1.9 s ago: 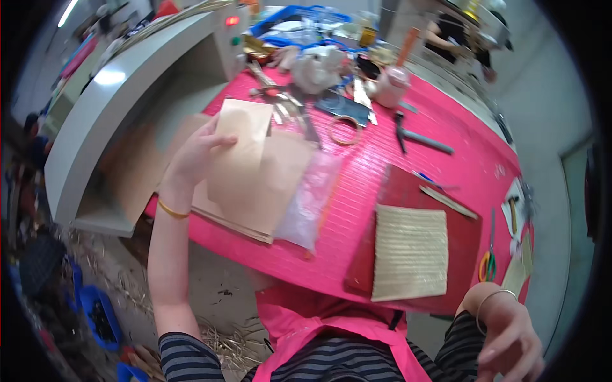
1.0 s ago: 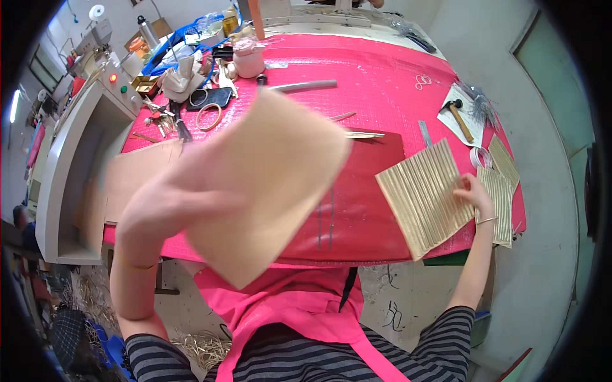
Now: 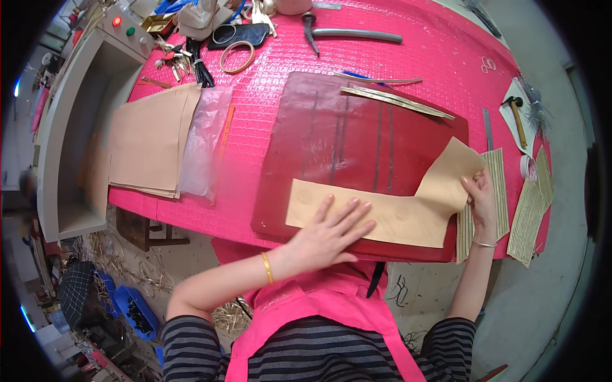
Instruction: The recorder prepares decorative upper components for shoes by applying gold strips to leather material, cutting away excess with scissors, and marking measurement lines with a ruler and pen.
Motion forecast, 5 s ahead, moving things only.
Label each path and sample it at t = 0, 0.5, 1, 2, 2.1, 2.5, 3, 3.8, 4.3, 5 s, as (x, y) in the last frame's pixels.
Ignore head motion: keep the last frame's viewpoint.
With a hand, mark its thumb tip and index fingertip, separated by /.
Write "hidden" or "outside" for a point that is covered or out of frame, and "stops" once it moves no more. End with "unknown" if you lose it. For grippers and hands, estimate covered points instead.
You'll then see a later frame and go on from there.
beige backing sheet: (382, 218) (382, 223) (336, 219) (336, 219) (336, 219) (336, 219) (342, 228) (363, 226) (381, 228) (355, 229)
gold strip: (394, 101) (384, 99) (365, 193) (358, 202) (359, 203) (379, 233) (371, 219) (359, 219) (350, 217) (359, 215)
left hand: (352, 263)/(375, 224) (366, 275)/(384, 246) (312, 191)/(321, 189) (310, 204)/(315, 200) (307, 205)/(312, 200) (307, 246)/(310, 232) (313, 247)/(311, 219) (302, 241)/(306, 224) (359, 245)/(368, 215) (394, 235)/(405, 203)
right hand: (461, 182)/(470, 154) (376, 97)/(376, 87) (344, 182)/(339, 175) (350, 189)/(348, 187) (367, 180)/(363, 179) (344, 235)/(349, 232) (330, 208)/(337, 207) (398, 213)/(407, 213) (396, 209)/(409, 210) (466, 252)/(464, 244)

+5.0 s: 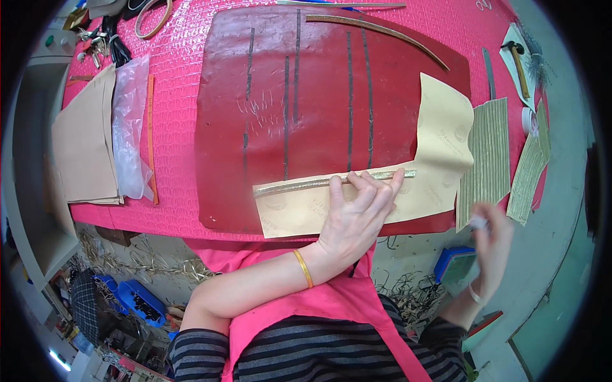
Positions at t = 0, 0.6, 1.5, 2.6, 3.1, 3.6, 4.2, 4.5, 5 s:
beige backing sheet: (330, 205) (344, 220) (318, 185) (306, 165) (306, 165) (306, 165) (292, 184) (297, 183) (310, 178)
gold strip: (335, 180) (325, 192) (295, 143) (314, 142) stops
gold strip: (382, 30) (382, 30) (457, 177) (337, 192) (304, 194) (324, 195) (302, 167) (293, 157) (300, 161)
left hand: (380, 204)/(392, 168) (300, 230)/(308, 202) (297, 197)/(320, 167) (320, 201)/(331, 190) (300, 201)/(307, 193) (292, 196)/(298, 195) (270, 223)/(254, 187) (269, 218)/(257, 182) (260, 213)/(254, 186)
right hand: (467, 223)/(465, 214) (422, 251)/(405, 228) (435, 201)/(440, 166) (355, 184)/(348, 174) (319, 197)/(313, 194) (373, 168)/(375, 171) (299, 166)/(305, 166) (281, 155)/(291, 155) (350, 160)/(374, 157)

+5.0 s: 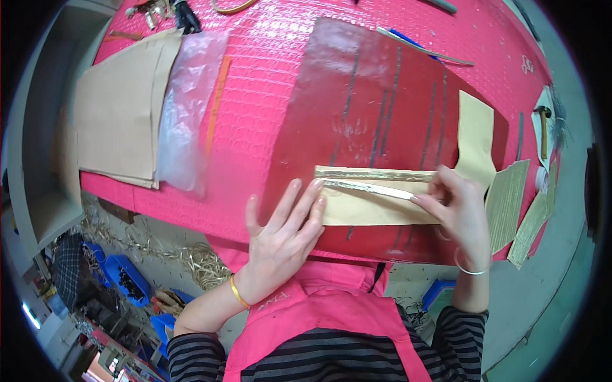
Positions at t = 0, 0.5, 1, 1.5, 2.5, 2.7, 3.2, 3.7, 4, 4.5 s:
beige backing sheet: (378, 206) (393, 204) (418, 206) (398, 203) (378, 207) (378, 207) (378, 207) (378, 207) (378, 207) (367, 214)
gold strip: (375, 189) (387, 186) stops
gold strip: (427, 52) (427, 52) (427, 52) (427, 52) (387, 202) (375, 209) (368, 215) (383, 221) (401, 227) (387, 197)
left hand: (317, 227)/(319, 200) (327, 224)/(329, 191) (400, 225)/(416, 191) (351, 213)/(365, 179) (365, 211)/(376, 201) (360, 220)/(368, 212) (357, 223)/(363, 220) (354, 220)/(358, 219) (340, 248)/(344, 241) (324, 234)/(323, 203)
right hand: (414, 198)/(433, 198) (438, 190)/(445, 198) (490, 204)/(494, 212) (420, 227)/(437, 186) (397, 208)/(396, 198) (387, 215)/(387, 208) (378, 225)/(377, 220) (409, 220)/(410, 215) (434, 232)/(429, 219) (356, 197)/(363, 192)

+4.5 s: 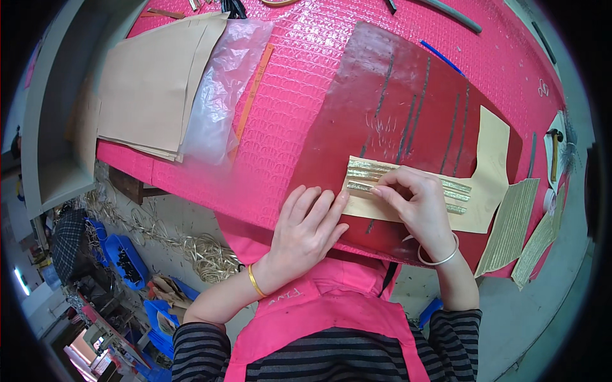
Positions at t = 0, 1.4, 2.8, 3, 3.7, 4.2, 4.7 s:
beige backing sheet: (387, 205) (425, 206) (439, 197) (446, 200) (404, 207) (410, 230) (402, 231)
ribbed gold sheet: (510, 225) (510, 225) (510, 225) (510, 225) (502, 225) (514, 138) (512, 140)
gold strip: (390, 169) (390, 169) (417, 173) (432, 185) (388, 184) (394, 201) (410, 202)
gold strip: (382, 178) (382, 178) (409, 186) (422, 198) (374, 193) (381, 208) (400, 208)
gold strip: (404, 196) (383, 196) (413, 192) (426, 204) (388, 200) (395, 219) (400, 218)
yellow and green scissors: hidden hidden hidden hidden hidden (519, 211) (525, 247)
left hand: (341, 227)/(344, 194) (392, 231)/(403, 193) (391, 200)/(406, 174) (412, 198)/(423, 175) (363, 195)/(361, 179) (380, 221)/(370, 202) (410, 225)/(400, 209)
right hand: (376, 192)/(382, 188) (438, 199)/(448, 203) (477, 160)/(476, 146) (457, 74)/(460, 68) (526, 200)/(531, 196) (533, 140)/(539, 132) (510, 259)/(531, 244)

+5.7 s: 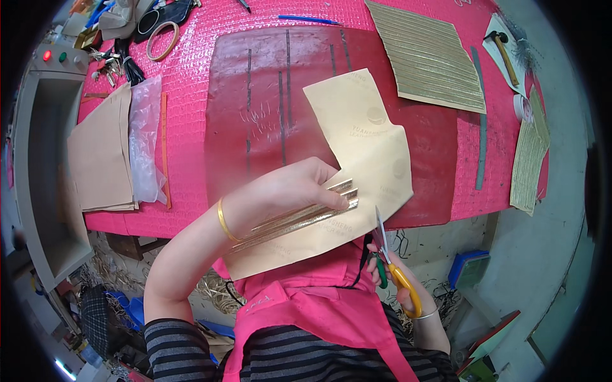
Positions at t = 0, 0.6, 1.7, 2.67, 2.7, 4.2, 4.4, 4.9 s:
beige backing sheet: (306, 232) (306, 234) (306, 236) (298, 240) (298, 242) (285, 212) (267, 175) (265, 141)
gold strip: (335, 186) (336, 189) (337, 191) (337, 196) (337, 200) (252, 224) (231, 179) (243, 152)
gold strip: (296, 218) (299, 219) (300, 220) (298, 221) (298, 224) (262, 225) (243, 175) (252, 147)
gold strip: (300, 225) (302, 226) (304, 227) (301, 229) (301, 231) (273, 225) (258, 171) (260, 140)
yellow and green scissors: (387, 258) (387, 256) (387, 255) (385, 247) (384, 247) (356, 152) (312, 83) (375, 266)
left hand: (352, 208)/(352, 206) (350, 212)/(349, 211) (348, 212)/(346, 211) (347, 221)/(349, 219) (347, 222)/(349, 220) (264, 167)/(277, 154) (276, 219)/(288, 207) (286, 183)/(291, 163)
right hand: (412, 294)/(371, 246) (403, 296)/(368, 247) (397, 294)/(373, 246) (389, 274)/(369, 245) (387, 272)/(369, 244) (310, 202)/(332, 132) (275, 147)/(275, 74) (397, 313)/(362, 247)

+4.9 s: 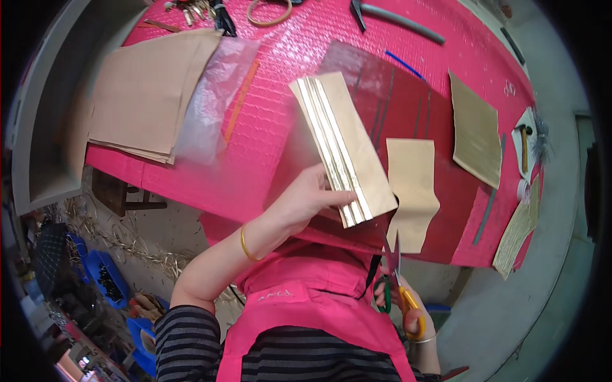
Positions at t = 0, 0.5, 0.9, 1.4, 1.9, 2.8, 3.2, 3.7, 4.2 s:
beige backing sheet: (344, 151) (352, 149) (357, 148) (363, 143) (361, 141) (342, 147) (340, 152) (338, 161) (334, 159)
gold strip: (322, 153) (329, 148) (332, 150) (339, 143) (333, 142) (321, 138) (337, 130) (337, 137) (337, 137)
gold strip: (332, 151) (340, 146) (342, 149) (349, 143) (343, 140) (330, 142) (341, 136) (338, 146) (338, 146)
gold strip: (341, 148) (350, 145) (353, 148) (360, 142) (354, 140) (338, 145) (345, 143) (339, 154) (339, 154)
yellow and green scissors: (397, 282) (388, 261) (384, 262) (389, 256) (374, 253) (492, 217) stops
blue pen: (404, 65) (404, 65) (404, 65) (404, 65) (404, 65) (404, 65) (402, 65) (365, 182) (329, 173)
left hand: (355, 194)/(356, 178) (361, 201)/(360, 178) (363, 208)/(362, 183) (370, 201)/(370, 177) (365, 194)/(362, 173) (322, 191)/(328, 165) (292, 171)/(303, 142) (290, 193)/(300, 177) (292, 213)/(302, 193)
right hand: (426, 314)/(385, 265) (380, 280)/(374, 243) (396, 297)/(372, 249) (387, 265)/(373, 246) (366, 278)/(369, 238) (500, 213)/(508, 207) (412, 71)/(414, 67) (353, 177)/(344, 173) (325, 173)/(324, 173)

